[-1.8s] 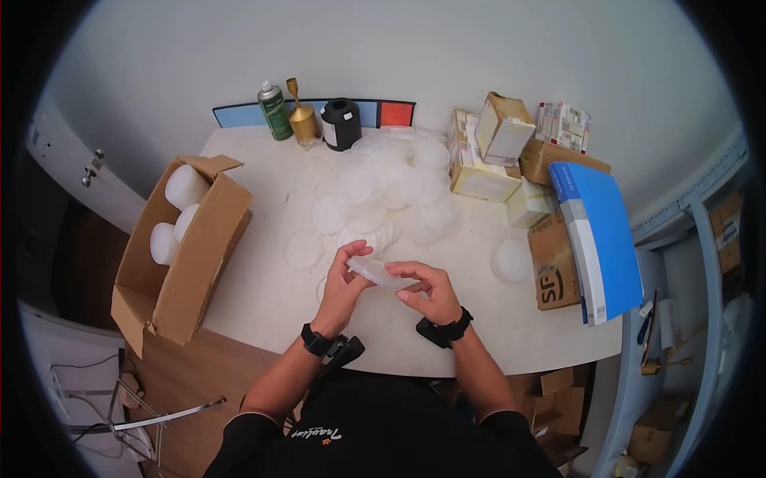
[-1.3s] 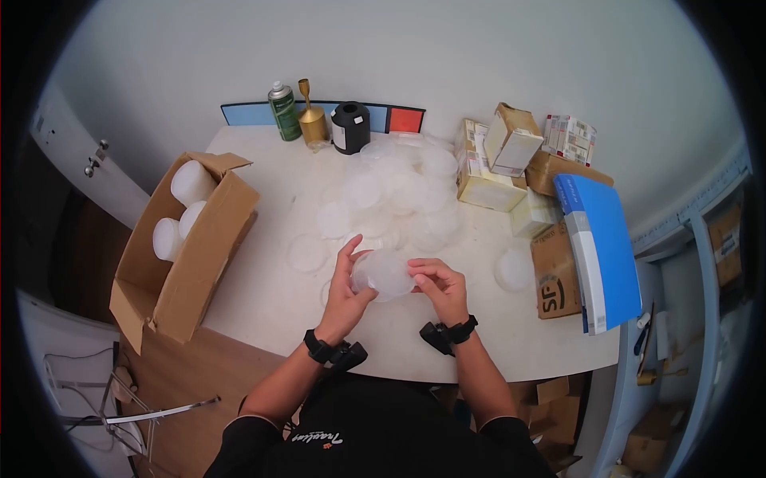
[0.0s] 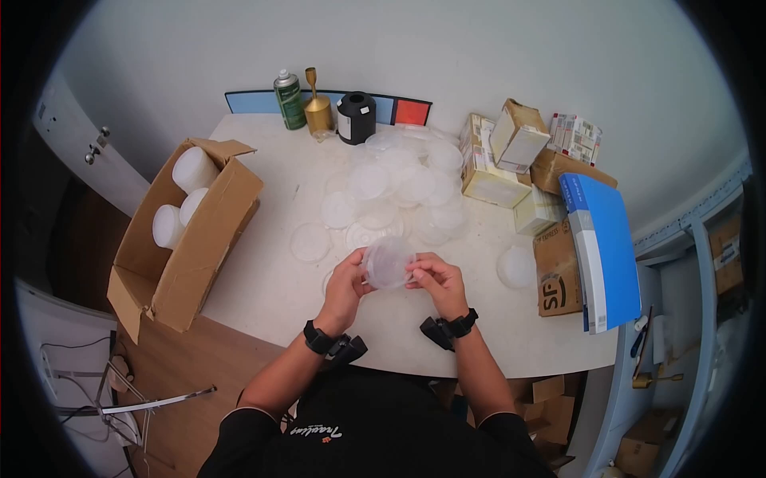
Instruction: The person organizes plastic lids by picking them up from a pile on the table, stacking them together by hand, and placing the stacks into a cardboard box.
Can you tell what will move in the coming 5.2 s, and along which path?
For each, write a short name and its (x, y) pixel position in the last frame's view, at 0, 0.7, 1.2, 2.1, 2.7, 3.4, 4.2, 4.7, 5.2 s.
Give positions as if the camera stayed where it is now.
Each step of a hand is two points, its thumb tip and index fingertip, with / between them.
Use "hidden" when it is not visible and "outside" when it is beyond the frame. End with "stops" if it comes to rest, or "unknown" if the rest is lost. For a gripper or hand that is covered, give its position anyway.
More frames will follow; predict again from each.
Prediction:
translucent plastic lid: (389, 263) (390, 267) (389, 273) (383, 273) (378, 273) (381, 266) (451, 241) (526, 257) (519, 264)
left hand: (365, 267)/(382, 250) (362, 258)/(383, 252) (368, 257)/(388, 255) (362, 255)/(390, 254) (357, 250)/(386, 251) (373, 260)/(389, 252) (367, 270)/(373, 261) (319, 286)/(308, 268) (354, 306)/(332, 261)
right hand: (416, 272)/(407, 268) (415, 275)/(407, 271) (413, 279)/(405, 275) (413, 283)/(404, 277) (410, 288)/(397, 278) (406, 286)/(397, 271) (468, 252)/(475, 237) (538, 271)/(539, 277) (536, 273)/(537, 279)

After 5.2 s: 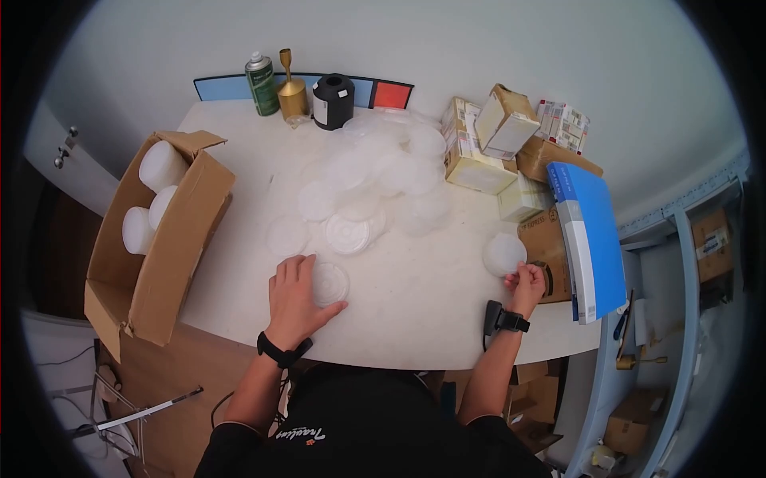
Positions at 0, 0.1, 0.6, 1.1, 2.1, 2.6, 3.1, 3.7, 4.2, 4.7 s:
translucent plastic lid: (326, 284) (326, 285) (328, 285) (385, 291) (386, 330) (368, 324) (483, 256) (510, 253) stops
left hand: (338, 304)/(313, 258) (339, 306)/(316, 258) (338, 303)/(319, 254) (382, 309)/(369, 242) (370, 305)/(365, 306) (363, 296)/(360, 300) (325, 260)/(318, 246) (304, 259)/(286, 217) (301, 255)/(285, 216) (298, 256)/(283, 217)
right hand: (522, 261)/(524, 268) (521, 262)/(523, 268) (518, 262)/(521, 270) (424, 290)/(422, 288) (408, 315)/(409, 305) (409, 350)/(389, 329) (498, 286)/(492, 272) (528, 275)/(525, 266) (518, 271)/(518, 267) (513, 270)/(517, 268)

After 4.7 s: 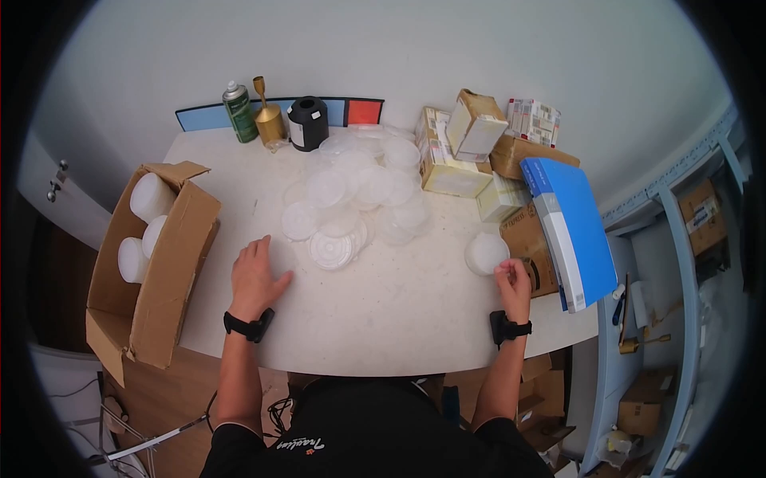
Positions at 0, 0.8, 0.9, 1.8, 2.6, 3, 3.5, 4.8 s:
translucent plastic lid: (278, 256) (327, 269) (348, 280) (490, 251) (501, 249) hidden hidden hidden
short stack of plastic lids: (486, 256) (486, 256) (486, 256) (486, 256) (486, 256) (489, 250) (484, 248) (382, 298)
left hand: (285, 275)/(268, 239) (322, 286)/(331, 254) (337, 293)/(348, 262) (350, 301)/(356, 283) (350, 298)/(353, 284) (348, 297)/(352, 284) (348, 295)/(352, 284) (382, 295)/(375, 277)
right hand: (497, 269)/(501, 267) (476, 275)/(483, 264) (443, 288)/(449, 271) (503, 252)/(502, 251) (507, 245)/(511, 247) (504, 247)/(514, 246) (487, 248)/(502, 244) (384, 306)/(390, 271)

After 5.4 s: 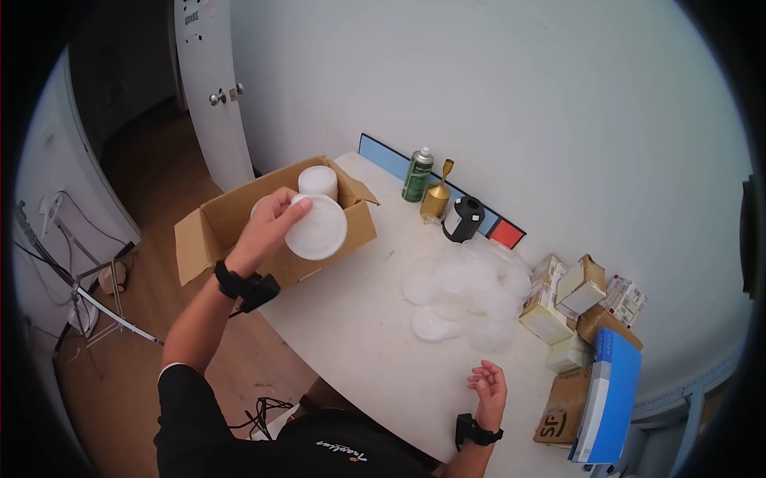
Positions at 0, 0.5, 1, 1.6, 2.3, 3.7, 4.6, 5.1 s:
short stack of plastic lids: (315, 227) (242, 244) (232, 237) (235, 242) (235, 242) (243, 243) (241, 236) hidden
left hand: (307, 202)/(309, 210) (246, 240)/(237, 226) (235, 229)/(231, 217) (239, 230)/(238, 227) (239, 221)/(242, 219) (244, 252)/(234, 235) (240, 226)/(235, 220) (243, 257)/(250, 245)
right hand: (478, 380)/(483, 363) (472, 379)/(478, 364) (472, 380)/(479, 365) (468, 378)/(475, 364) (471, 375)/(475, 364) (472, 374)/(475, 364) (484, 363)/(483, 359) (481, 354)/(481, 352)

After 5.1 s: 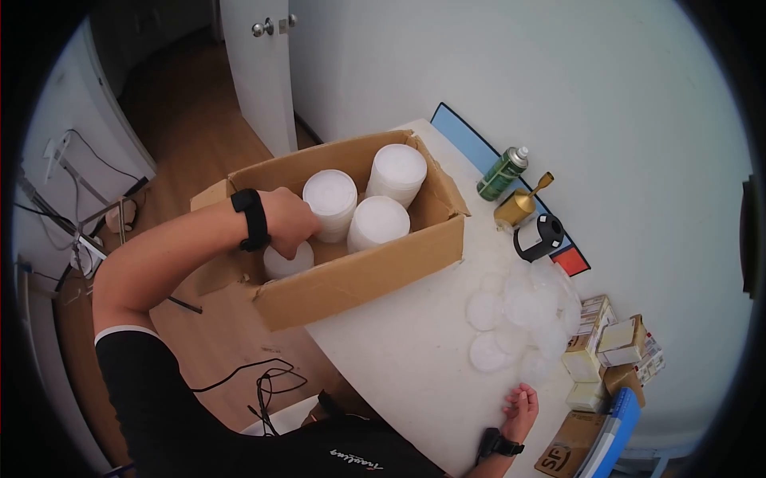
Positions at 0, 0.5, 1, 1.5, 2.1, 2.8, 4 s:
left hand: (284, 256)/(293, 237) (283, 271)/(270, 256) (296, 272)/(281, 255) (288, 253)/(275, 231) (269, 240)/(260, 215) (261, 257)/(293, 230) (264, 237)/(263, 228)

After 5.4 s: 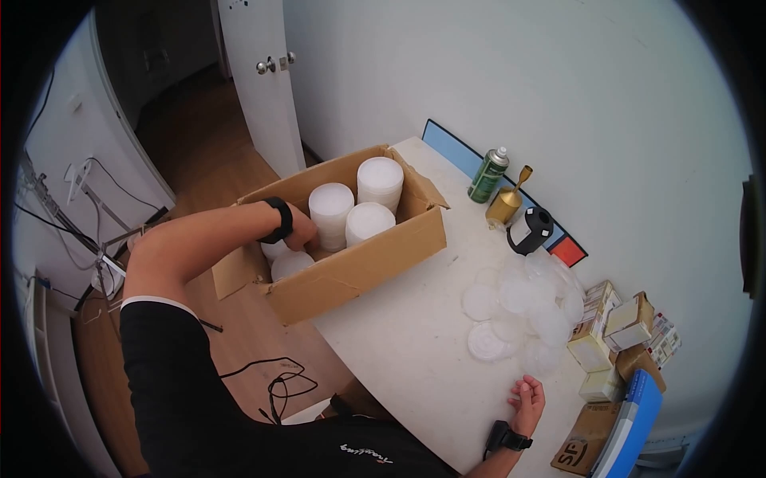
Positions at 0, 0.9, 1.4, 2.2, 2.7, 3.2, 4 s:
medium stack of plastic lids: (292, 268) (286, 272) (306, 254) (317, 258) stops
left hand: (292, 246)/(310, 251) (309, 288)/(320, 275) (329, 258)/(334, 261) (287, 252)/(300, 229) (285, 258)/(303, 251) (286, 243)/(294, 240) (290, 253)/(305, 248)

